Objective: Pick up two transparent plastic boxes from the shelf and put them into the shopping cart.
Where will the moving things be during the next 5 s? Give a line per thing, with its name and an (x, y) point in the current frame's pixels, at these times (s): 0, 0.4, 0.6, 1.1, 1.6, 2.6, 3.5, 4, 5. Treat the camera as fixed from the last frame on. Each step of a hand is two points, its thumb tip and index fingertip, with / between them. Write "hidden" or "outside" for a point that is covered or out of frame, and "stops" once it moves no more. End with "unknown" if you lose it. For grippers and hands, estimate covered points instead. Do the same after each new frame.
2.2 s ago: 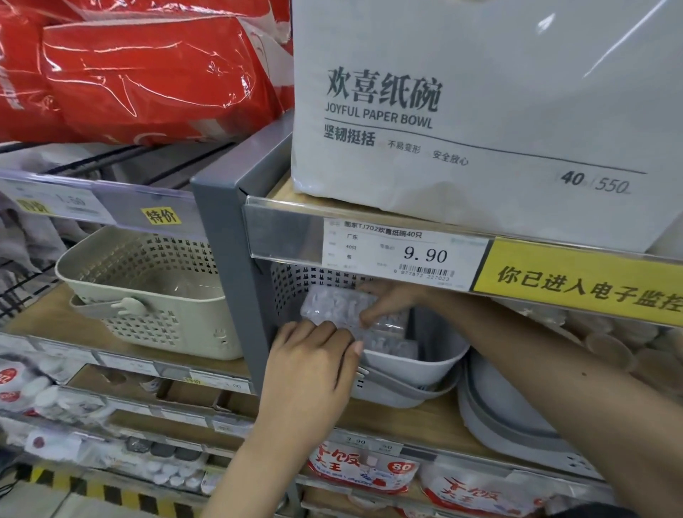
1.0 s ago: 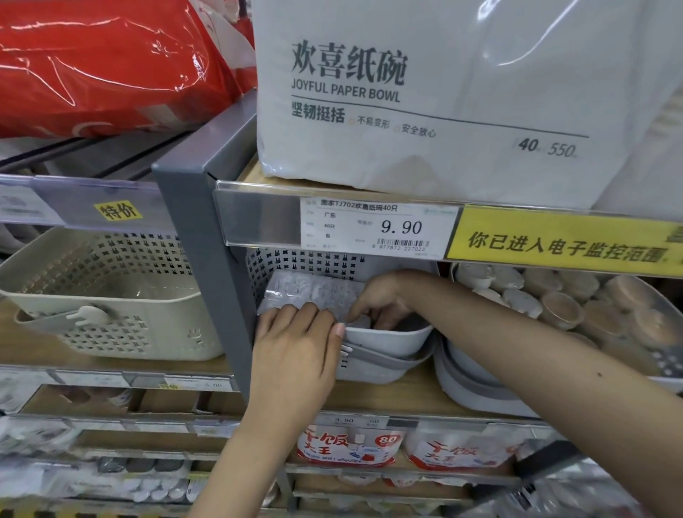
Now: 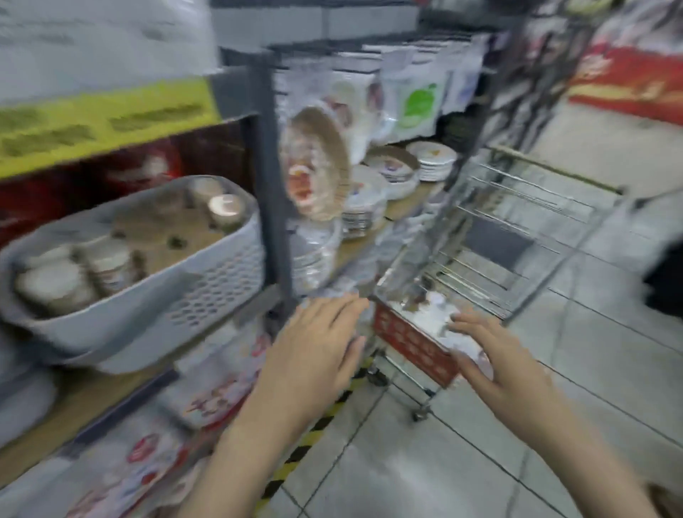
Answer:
clear flat box with yellow label: hidden hidden hidden (483, 323) (483, 323) (472, 330) (471, 328) (471, 326) (501, 278)
left hand: (359, 335)/(360, 307) (467, 345)/(466, 334) (437, 322)/(436, 315) (463, 260)/(462, 260) (467, 279)/(465, 280) (446, 302)/(445, 303) (447, 303)/(446, 304) (455, 302)/(454, 304) (475, 339)/(467, 335)
right hand: (449, 352)/(439, 335) (539, 394)/(530, 379) (507, 357)/(498, 346) (507, 306)/(502, 302) (497, 298)/(495, 297) (475, 337)/(477, 329) (474, 335)/(477, 323) (473, 334)/(476, 320) (497, 285)/(498, 272)

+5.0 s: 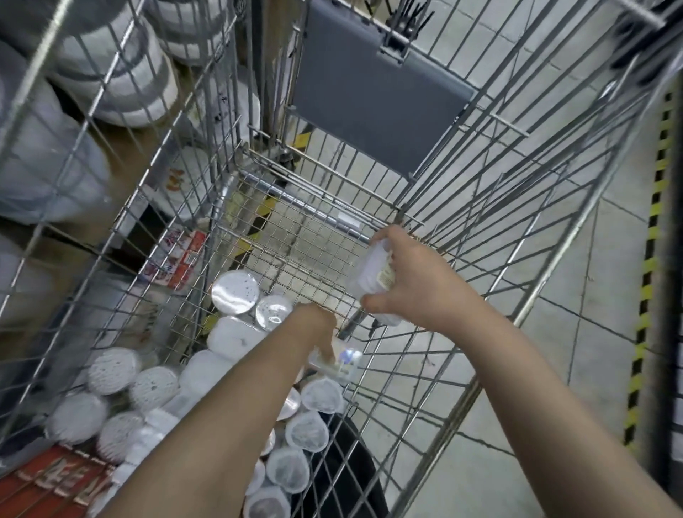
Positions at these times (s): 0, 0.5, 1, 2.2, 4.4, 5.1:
clear flat box with yellow label: (372, 272) (371, 274) (292, 328) hidden hidden hidden
left hand: (331, 358)/(324, 329) (344, 321)/(338, 317) (283, 306)/(314, 316) unknown
right hand: (360, 303)/(368, 241) (358, 306)/(366, 242) (253, 391)/(291, 268) unknown

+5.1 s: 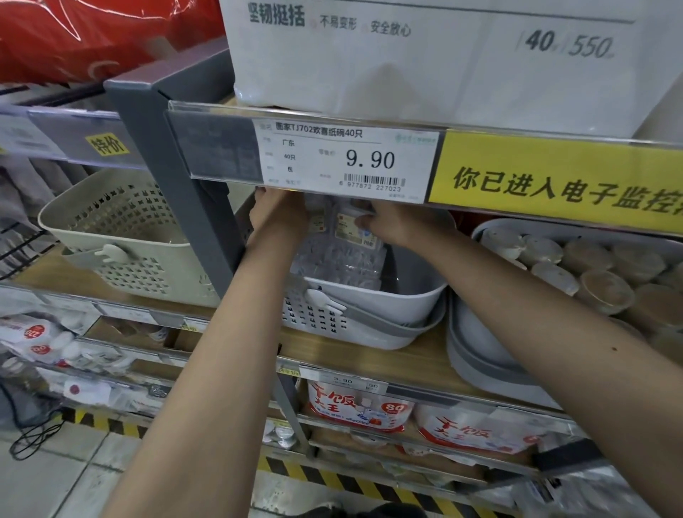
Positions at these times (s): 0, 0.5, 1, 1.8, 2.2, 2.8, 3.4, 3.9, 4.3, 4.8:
clear flat box with yellow label: (315, 219) (305, 231) (304, 229) (289, 231) stops
clear flat box with yellow label: (356, 228) (346, 241) (331, 232) stops
left hand: (294, 209)/(284, 181) (287, 230)/(270, 215) (288, 224)/(273, 214) (576, 381)/(592, 343) outside outside outside outside outside outside
right hand: (358, 213)/(362, 187) (346, 234)/(358, 233) (338, 237)/(345, 228) (669, 457)/(660, 410) outside outside outside outside outside outside

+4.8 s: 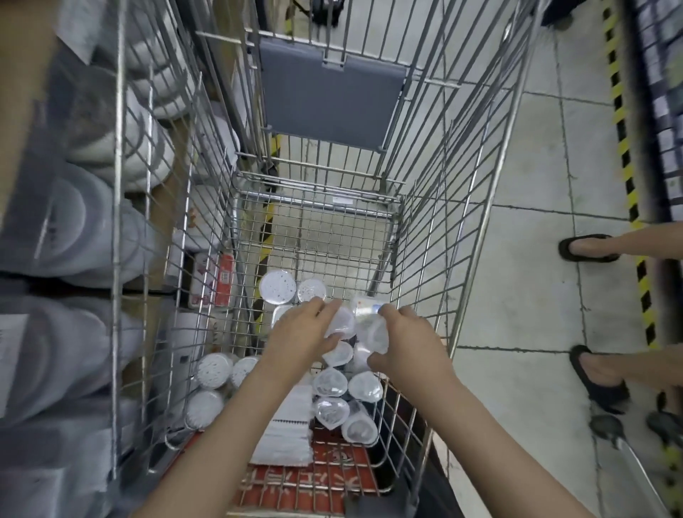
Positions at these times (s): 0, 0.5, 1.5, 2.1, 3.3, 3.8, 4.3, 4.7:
clear teardrop-shaped plastic container: (340, 323) outside hidden hidden hidden hidden hidden hidden
clear teardrop-shaped plastic container: (372, 333) (414, 478) hidden hidden hidden hidden hidden hidden
left hand: (341, 331)/(339, 296) outside/(213, 460) unknown
right hand: (371, 353)/(378, 308) outside/(410, 432) unknown

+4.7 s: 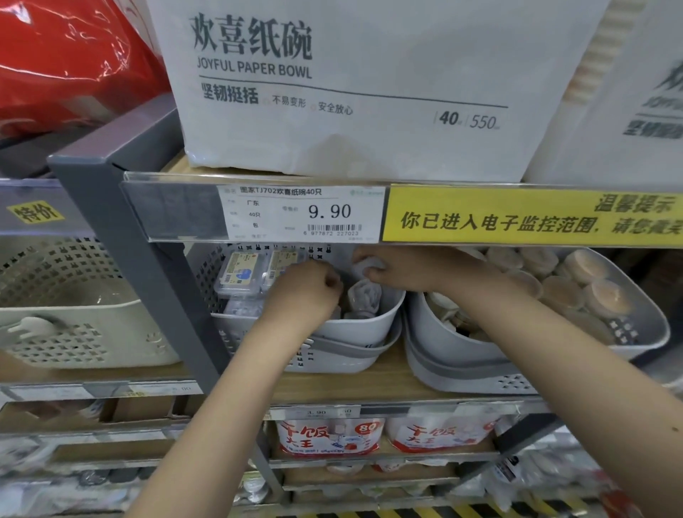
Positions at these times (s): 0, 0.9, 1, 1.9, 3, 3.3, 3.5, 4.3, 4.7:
left hand: (332, 282)/(340, 291) outside outside outside outside outside outside outside outside
right hand: (365, 265)/(355, 261) outside outside outside outside outside outside outside outside

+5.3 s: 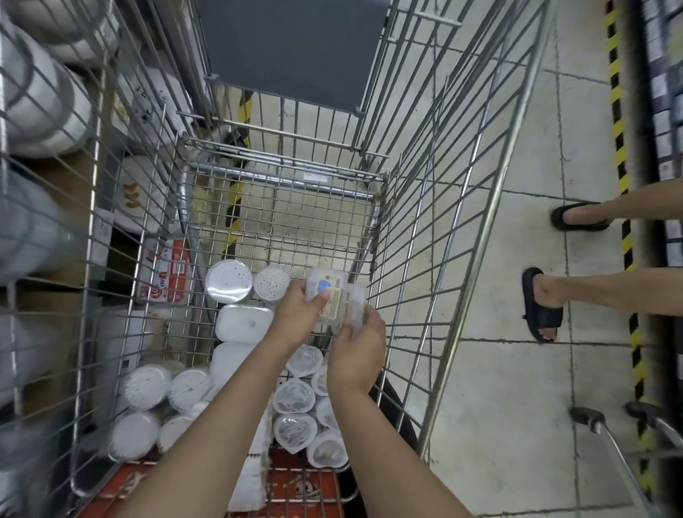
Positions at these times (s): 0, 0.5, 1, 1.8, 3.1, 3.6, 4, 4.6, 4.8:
clear flat box with yellow label: (324, 296) (187, 347) hidden hidden hidden hidden hidden hidden hidden
clear flat box with yellow label: (354, 309) (306, 342) hidden hidden hidden hidden hidden hidden hidden
left hand: (323, 288)/(315, 288) (180, 364)/(161, 355) unknown
right hand: (353, 320)/(366, 303) (314, 368)/(333, 346) unknown

